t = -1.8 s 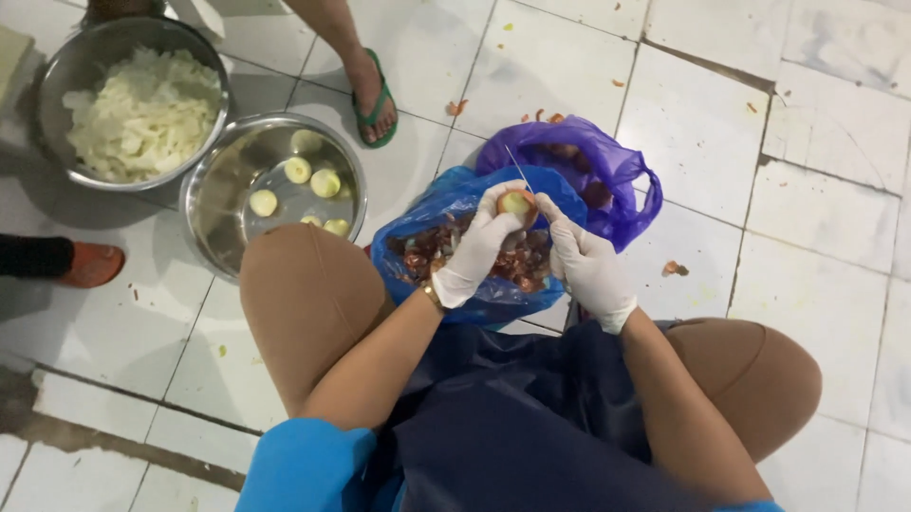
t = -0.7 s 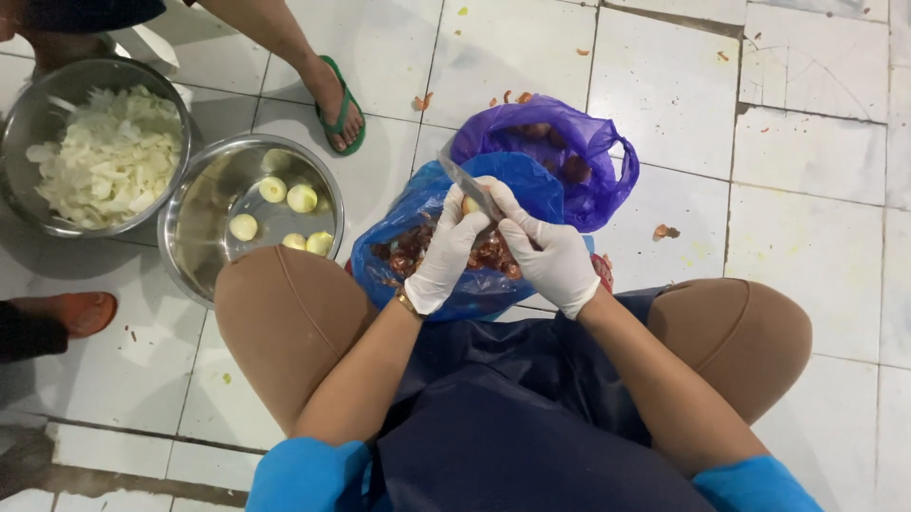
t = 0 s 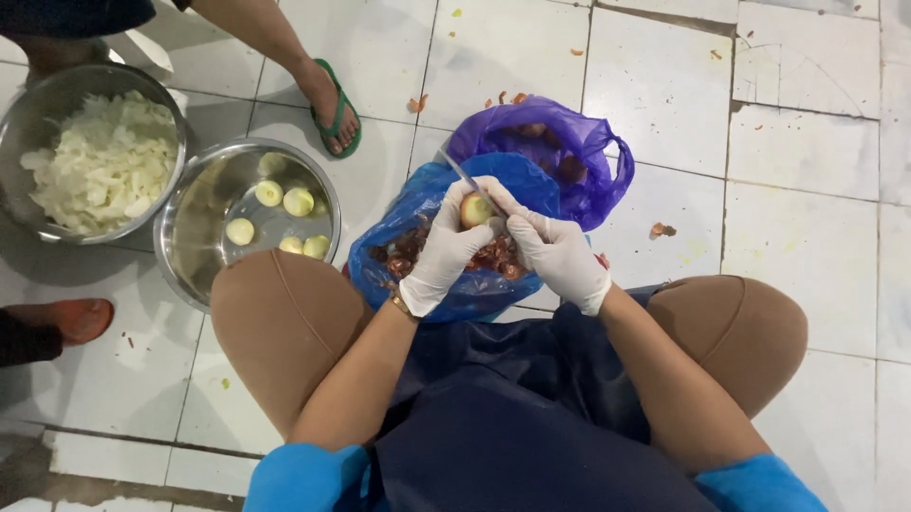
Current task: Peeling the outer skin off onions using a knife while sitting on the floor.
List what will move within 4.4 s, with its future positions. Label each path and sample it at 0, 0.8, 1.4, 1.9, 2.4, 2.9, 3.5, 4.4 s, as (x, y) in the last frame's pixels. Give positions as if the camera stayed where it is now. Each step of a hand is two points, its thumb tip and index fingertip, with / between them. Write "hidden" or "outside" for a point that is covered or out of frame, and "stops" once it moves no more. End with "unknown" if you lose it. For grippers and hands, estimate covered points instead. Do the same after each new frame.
kitchen knife: (485, 199) (491, 233) (503, 204) (508, 202) (496, 229) (497, 231) (507, 196) (507, 191)
left hand: (497, 227)/(487, 189) (501, 229)/(489, 185) (484, 246)/(492, 189) (495, 236)/(476, 194) (484, 231)/(472, 188) (489, 230)/(471, 191) (495, 225)/(470, 192) (498, 222)/(486, 186)
right hand: (508, 219)/(497, 192) (502, 252)/(497, 206) (523, 221)/(512, 195) (510, 223)/(503, 191) (504, 246)/(498, 190) (511, 250)/(504, 196) (526, 220)/(514, 190) (535, 217)/(522, 187)

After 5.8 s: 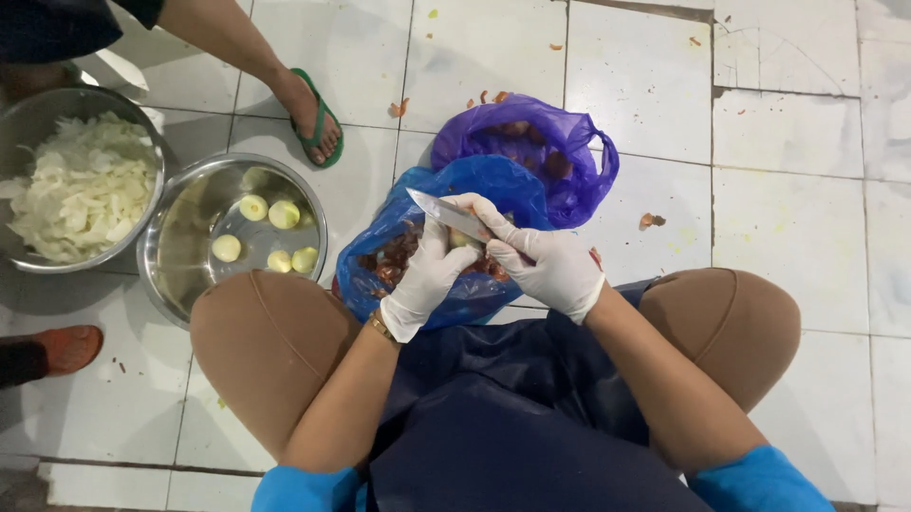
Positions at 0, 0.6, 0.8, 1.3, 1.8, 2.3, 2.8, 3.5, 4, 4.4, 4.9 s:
onion: (464, 232) (457, 227) (459, 225) (454, 221) (450, 220) (448, 211) (453, 217) stops
kitchen knife: (473, 228) (462, 230) (473, 206) (472, 214) (457, 214) (452, 220) (461, 207) (454, 222) (462, 219) (464, 219) (457, 220)
left hand: (468, 247)/(465, 198) (471, 244)/(457, 199) (473, 243)/(454, 202) (456, 232)/(447, 196) (420, 200)/(455, 187) (427, 210)/(447, 199) (412, 194)/(456, 189) (451, 235)/(452, 187) (447, 243)/(451, 194) (448, 241)/(453, 196) (453, 240)/(445, 196)
right hand: (492, 250)/(481, 208) (479, 254)/(469, 214) (493, 227)/(479, 190) (496, 232)/(478, 201) (493, 247)/(480, 201) (478, 247)/(461, 194) (492, 237)/(479, 199) (491, 243)/(467, 197) (494, 235)/(471, 197) (485, 237)/(469, 198) (464, 236)/(454, 203)

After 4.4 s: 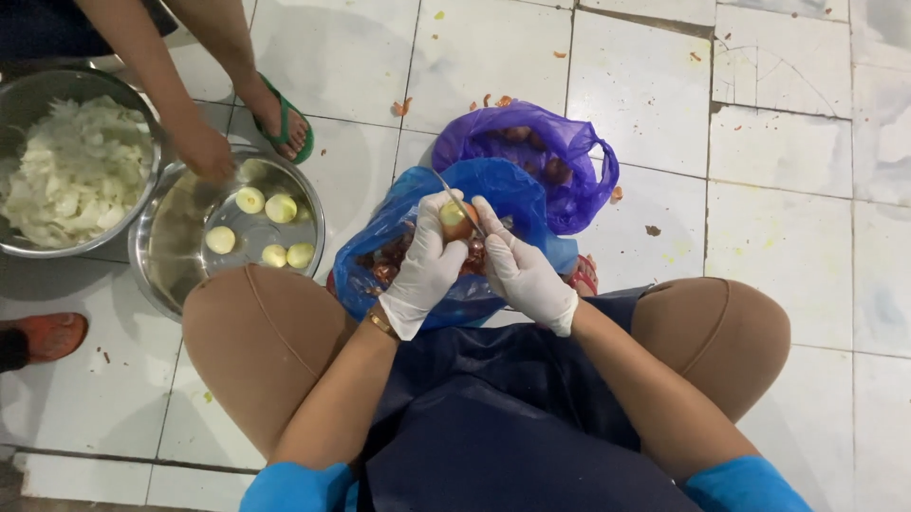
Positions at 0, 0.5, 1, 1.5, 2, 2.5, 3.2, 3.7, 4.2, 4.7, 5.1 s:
onion: (457, 219) (455, 219) (450, 214) (451, 209) (414, 193) (401, 189) (398, 191) (403, 194) (395, 191) (427, 206) (448, 230)
kitchen knife: (473, 220) (467, 220) (462, 222) (467, 232) (468, 230) (469, 226) (470, 229) (470, 229) (468, 231) (484, 210) (459, 252)
left hand: (456, 242)/(464, 196) (460, 240)/(456, 196) (462, 235)/(447, 185) (455, 237)/(448, 182) (428, 218)/(408, 169) (413, 214)/(393, 167) (410, 215)/(395, 168) (413, 223)/(402, 171) (405, 219)/(387, 168) (427, 239)/(428, 182) (461, 252)/(464, 204)
right hand: (492, 239)/(478, 200) (473, 237)/(464, 204) (485, 243)/(473, 198) (481, 248)/(467, 198) (491, 255)/(477, 214) (499, 255)/(483, 216) (499, 257)/(485, 218) (497, 257)/(483, 217) (494, 260)/(481, 221) (506, 245)/(490, 195) (481, 274)/(469, 221)

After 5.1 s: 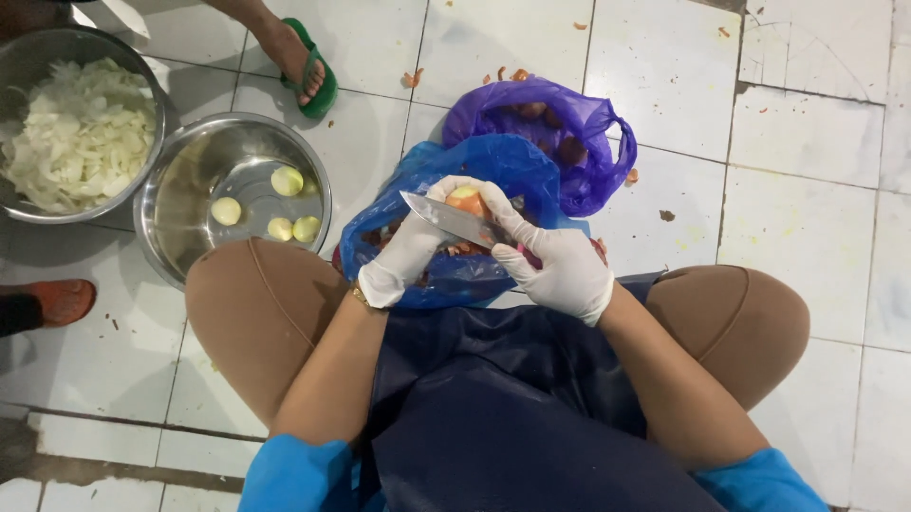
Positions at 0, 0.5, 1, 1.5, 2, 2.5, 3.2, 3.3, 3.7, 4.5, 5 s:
kitchen knife: (477, 230) (482, 214) (485, 208) (482, 211) (491, 188) (477, 212) (480, 206) (473, 212) (484, 194) (496, 177) (480, 203)
left hand: (477, 231)/(483, 181) (460, 241)/(483, 204) (457, 246)/(481, 210) (487, 214)/(474, 167) (483, 224)/(458, 178) (483, 222)/(464, 175) (475, 218)/(468, 180) (484, 216)/(466, 177) (489, 215)/(464, 182) (478, 223)/(464, 179) (488, 221)/(453, 188)
right hand: (498, 254)/(489, 198) (503, 242)/(490, 202) (506, 229)/(494, 194) (506, 233)/(493, 183) (507, 214)/(496, 173) (493, 235)/(483, 182) (506, 229)/(495, 183) (494, 238)/(486, 179) (499, 213)/(488, 177) (519, 209)/(503, 178) (491, 225)/(483, 184)

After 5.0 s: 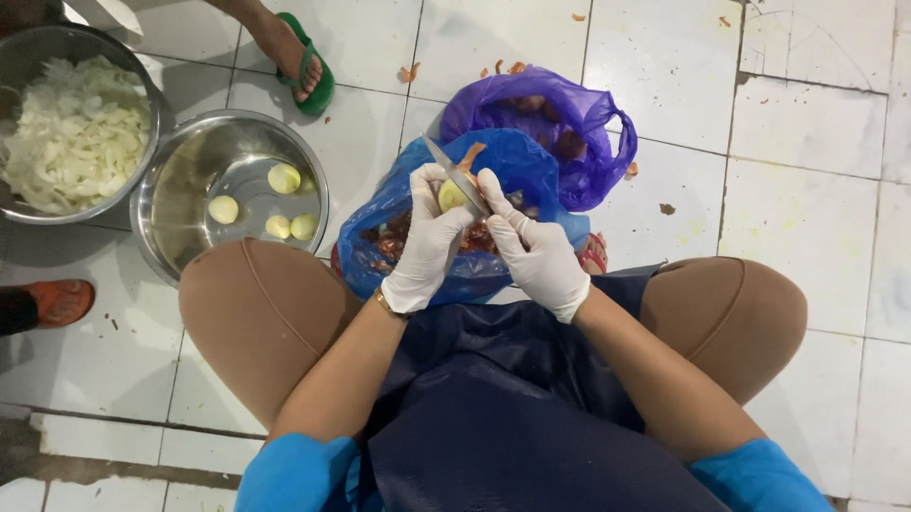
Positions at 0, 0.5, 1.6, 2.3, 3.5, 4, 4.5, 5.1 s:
kitchen knife: (474, 196) (501, 164) (467, 204) (472, 187) (466, 187) (468, 184) (468, 183) (475, 173)
left hand: (483, 215)/(447, 182) (469, 202)/(451, 174) (482, 215)/(467, 177) (458, 192)/(457, 178) (456, 224)/(462, 176) (461, 216)/(450, 180) (468, 205)/(464, 170) (465, 201)/(451, 172)
right hand: (485, 219)/(476, 177) (524, 192)/(507, 166) (483, 228)/(475, 192) (494, 214)/(481, 177) (495, 211)/(480, 187) (493, 210)/(480, 180) (498, 215)/(484, 186) (502, 196)/(490, 171)

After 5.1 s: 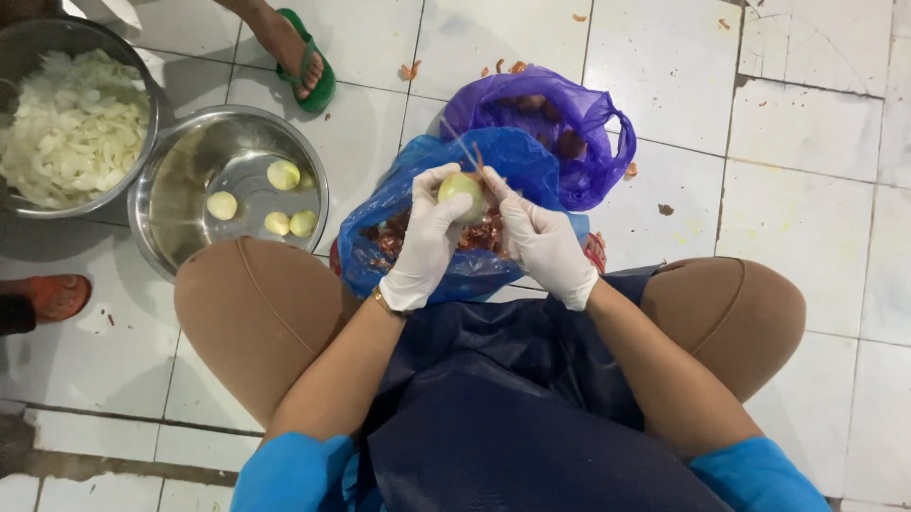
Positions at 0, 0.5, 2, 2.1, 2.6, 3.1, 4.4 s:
kitchen knife: (478, 171) (473, 192) (494, 178) (484, 197) (475, 188) (499, 169) (492, 179)
left hand: (467, 199)/(454, 169) (469, 210)/(465, 169) (452, 217)/(460, 168) (454, 216)/(462, 176) (475, 209)/(450, 182) (475, 200)/(473, 168) (470, 202)/(460, 171)
right hand: (504, 194)/(493, 169) (490, 216)/(482, 175) (519, 197)/(503, 169) (507, 209)/(497, 174) (495, 212)/(485, 185) (517, 194)/(506, 160) (510, 194)/(499, 174)

